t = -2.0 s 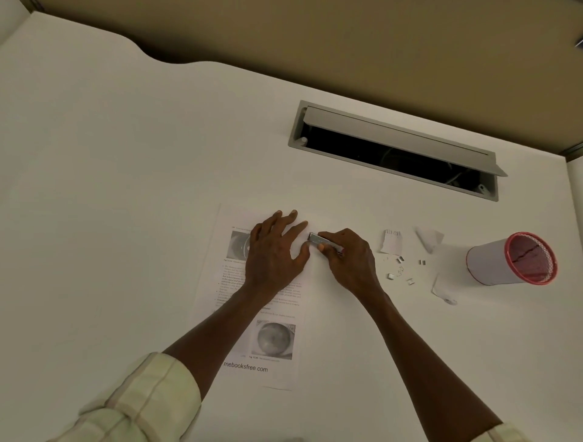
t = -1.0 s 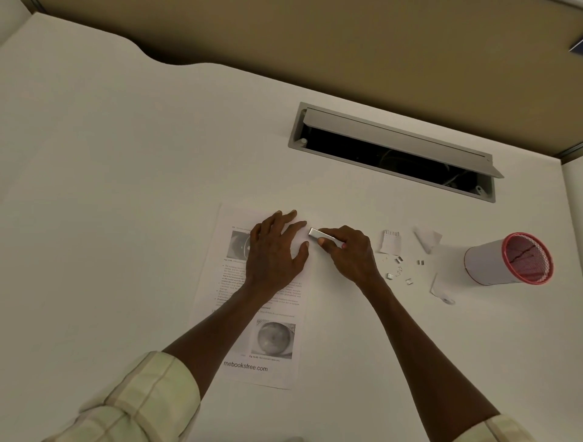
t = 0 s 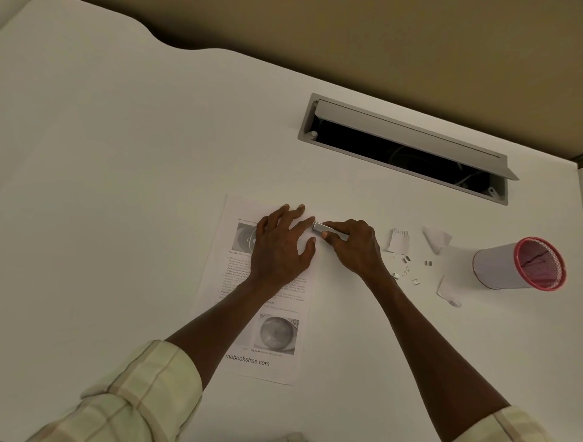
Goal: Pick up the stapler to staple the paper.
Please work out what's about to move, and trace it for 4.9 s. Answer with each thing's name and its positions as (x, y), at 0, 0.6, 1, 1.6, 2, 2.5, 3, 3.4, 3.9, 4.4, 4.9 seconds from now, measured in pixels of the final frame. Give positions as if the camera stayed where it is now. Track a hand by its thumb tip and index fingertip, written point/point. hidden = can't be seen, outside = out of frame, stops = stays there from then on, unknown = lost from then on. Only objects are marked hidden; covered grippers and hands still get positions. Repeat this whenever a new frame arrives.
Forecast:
stack of printed papers: (254, 293) (254, 293) (254, 293) (254, 293) (260, 289) (278, 306) (296, 310) (327, 314) (404, 362) (410, 418) (375, 387)
silver and pink stapler: (333, 232) (331, 232) (331, 234) (344, 250) (343, 270) (347, 272) (364, 244) (388, 233) (492, 233) (445, 246) (415, 248)
left hand: (314, 239)/(308, 218) (313, 239)/(308, 217) (314, 239)/(308, 217) (314, 239)/(308, 217) (318, 238)/(309, 210) (319, 245)/(303, 217) (332, 240)/(328, 219) (360, 216)/(360, 207) (398, 204)/(402, 173) (423, 218)/(430, 191) (364, 167)/(371, 161)
right hand: (326, 229)/(327, 221) (322, 229)/(320, 221) (321, 232)/(318, 221) (338, 250)/(341, 237) (339, 269)/(339, 262) (341, 269)/(341, 265) (336, 244)/(346, 248) (360, 231)/(364, 231) (443, 221)/(443, 219) (406, 228)/(404, 205) (383, 236)/(391, 218)

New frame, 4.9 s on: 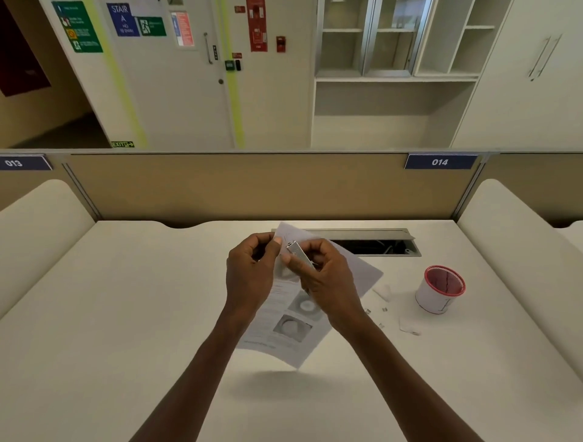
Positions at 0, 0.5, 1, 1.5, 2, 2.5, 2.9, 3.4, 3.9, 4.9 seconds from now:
stack of printed papers: (296, 301) (276, 294) (273, 299) (262, 311) (265, 342) (275, 367) (268, 369) (268, 375) (276, 381) (276, 380)
silver and pink stapler: (302, 257) (316, 245) (317, 242) (318, 265) (329, 298) (338, 307) (339, 312) (335, 314) (333, 326) (344, 326)
left hand: (275, 236)/(279, 235) (285, 231)/(292, 227) (288, 235)/(296, 227) (298, 252)/(305, 250) (312, 286)/(312, 289) (315, 306)/(314, 305) (314, 311)/(314, 313) (312, 312)/(311, 315) (316, 308)/(313, 311) (319, 323)/(319, 316)
right hand: (285, 253)/(293, 251) (300, 246)/(310, 238) (307, 247)/(312, 238) (310, 267)/(307, 261) (317, 297)/(314, 297) (325, 310)/(322, 306) (326, 313)/(321, 310) (325, 313)/(319, 310) (328, 315)/(317, 320) (322, 330)/(329, 332)

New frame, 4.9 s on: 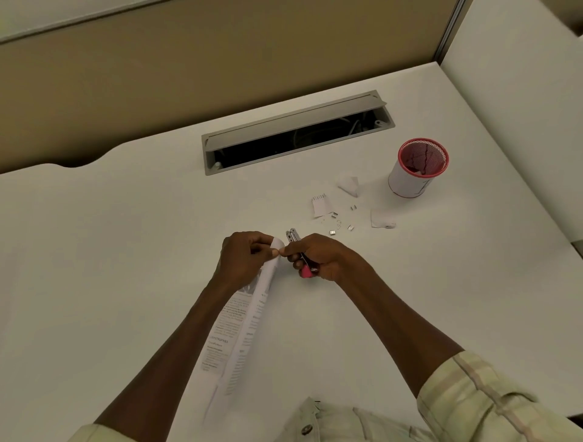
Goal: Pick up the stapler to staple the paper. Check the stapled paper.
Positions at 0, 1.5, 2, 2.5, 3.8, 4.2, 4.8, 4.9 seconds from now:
stack of printed papers: (239, 324) (208, 281) (188, 282) (209, 251) (229, 246) (249, 222) (245, 221) (249, 227)
silver and pink stapler: (302, 253) (348, 243) (402, 258) (415, 273) stops
left hand: (276, 250)/(275, 242) (209, 199)/(200, 185) (165, 201)/(155, 182) (106, 198)/(107, 186) (78, 211)/(95, 190) (15, 176)/(8, 173) (58, 146)/(96, 163) (73, 151)/(102, 161)
right hand: (282, 256)/(289, 256) (350, 239)/(349, 250) (397, 260)/(402, 259) (320, 240)/(344, 203) (305, 202)/(310, 180) (351, 179)/(356, 146) (332, 174)/(327, 149) (334, 173)/(329, 153)

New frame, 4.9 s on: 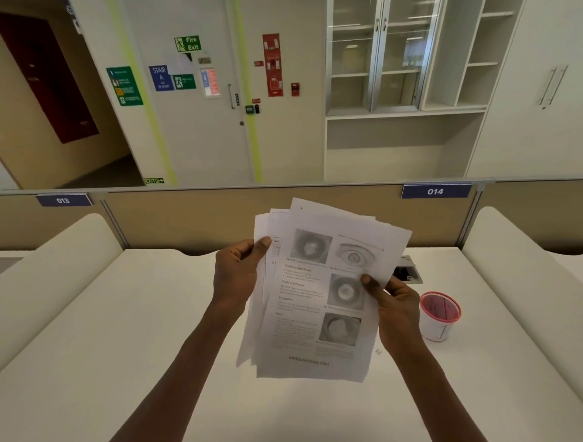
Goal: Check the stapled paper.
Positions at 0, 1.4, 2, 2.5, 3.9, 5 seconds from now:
stack of printed papers: (317, 292) (297, 277) (287, 332) (282, 308) (299, 339) (298, 339)
left hand: (270, 239)/(274, 244) (245, 239)/(253, 237) (245, 293)/(249, 297) (236, 290)/(236, 288) (262, 286)/(266, 291) (278, 283)/(275, 279)
right hand: (364, 279)/(364, 269) (327, 269)/(326, 257) (309, 309)/(311, 295) (305, 300)/(311, 285) (325, 321)/(335, 309) (425, 404)/(431, 407)

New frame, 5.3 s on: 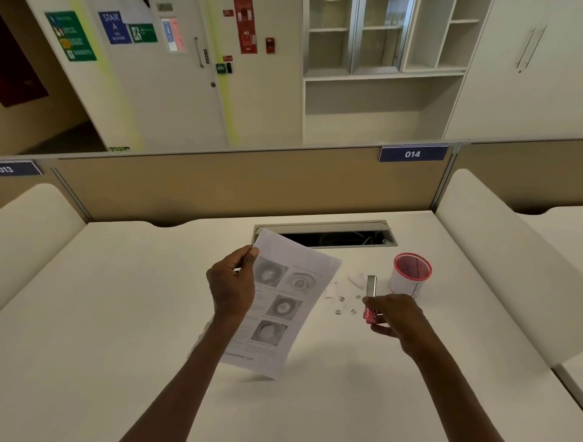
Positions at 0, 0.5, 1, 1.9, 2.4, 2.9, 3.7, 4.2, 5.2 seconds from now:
stack of printed papers: (271, 305) (270, 300) (264, 303) (267, 308) (269, 306) (264, 302) (267, 293) (271, 300) (260, 256)
silver and pink stapler: (371, 299) (319, 213) (309, 223) (307, 224) (310, 223) (322, 219) (413, 329) (418, 338) (424, 341)
left hand: (252, 249)/(251, 244) (262, 245)/(261, 238) (265, 243)/(264, 233) (273, 244)/(269, 233) (276, 245)/(273, 233) (262, 243)/(264, 241) (242, 238)/(244, 238) (241, 244)/(243, 245) (245, 215)/(235, 195)
right hand: (364, 301)/(365, 308) (311, 219)/(312, 208) (301, 227)/(300, 216) (296, 231)/(296, 222) (296, 229)/(296, 220) (314, 225)/(314, 218) (416, 339)/(418, 339) (413, 340)/(429, 342) (275, 196)/(268, 203)

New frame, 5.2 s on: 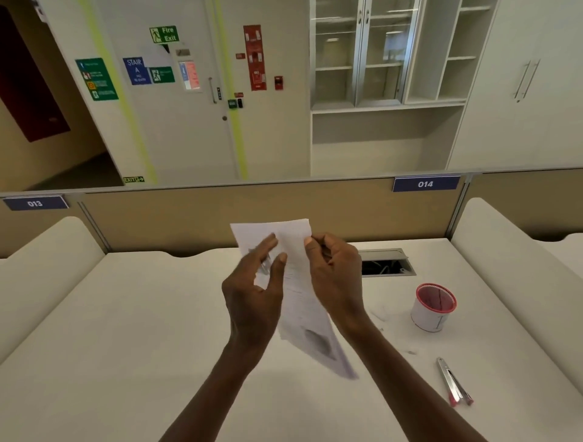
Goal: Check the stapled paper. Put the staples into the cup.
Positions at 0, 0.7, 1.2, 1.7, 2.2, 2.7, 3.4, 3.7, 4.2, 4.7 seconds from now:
stack of printed papers: (296, 296) (283, 322) (279, 320) (274, 293) (247, 306) (231, 293) (234, 285) (236, 279) (237, 277) (232, 274)
left hand: (282, 255)/(272, 236) (271, 226)/(274, 218) (269, 232)/(270, 224) (258, 248)/(231, 233) (228, 277)/(239, 288) (207, 268)/(213, 278) (206, 291)/(214, 285) (210, 282)/(210, 276) (214, 280)/(210, 273) (231, 288)/(227, 281)
right hand: (309, 236)/(301, 242) (301, 230)/(298, 222) (297, 239)/(294, 231) (289, 276)/(293, 288) (245, 304)/(262, 279) (262, 303)/(264, 300) (256, 290)/(260, 284) (257, 287)/(269, 277) (258, 284)/(264, 281) (270, 297)/(273, 287)

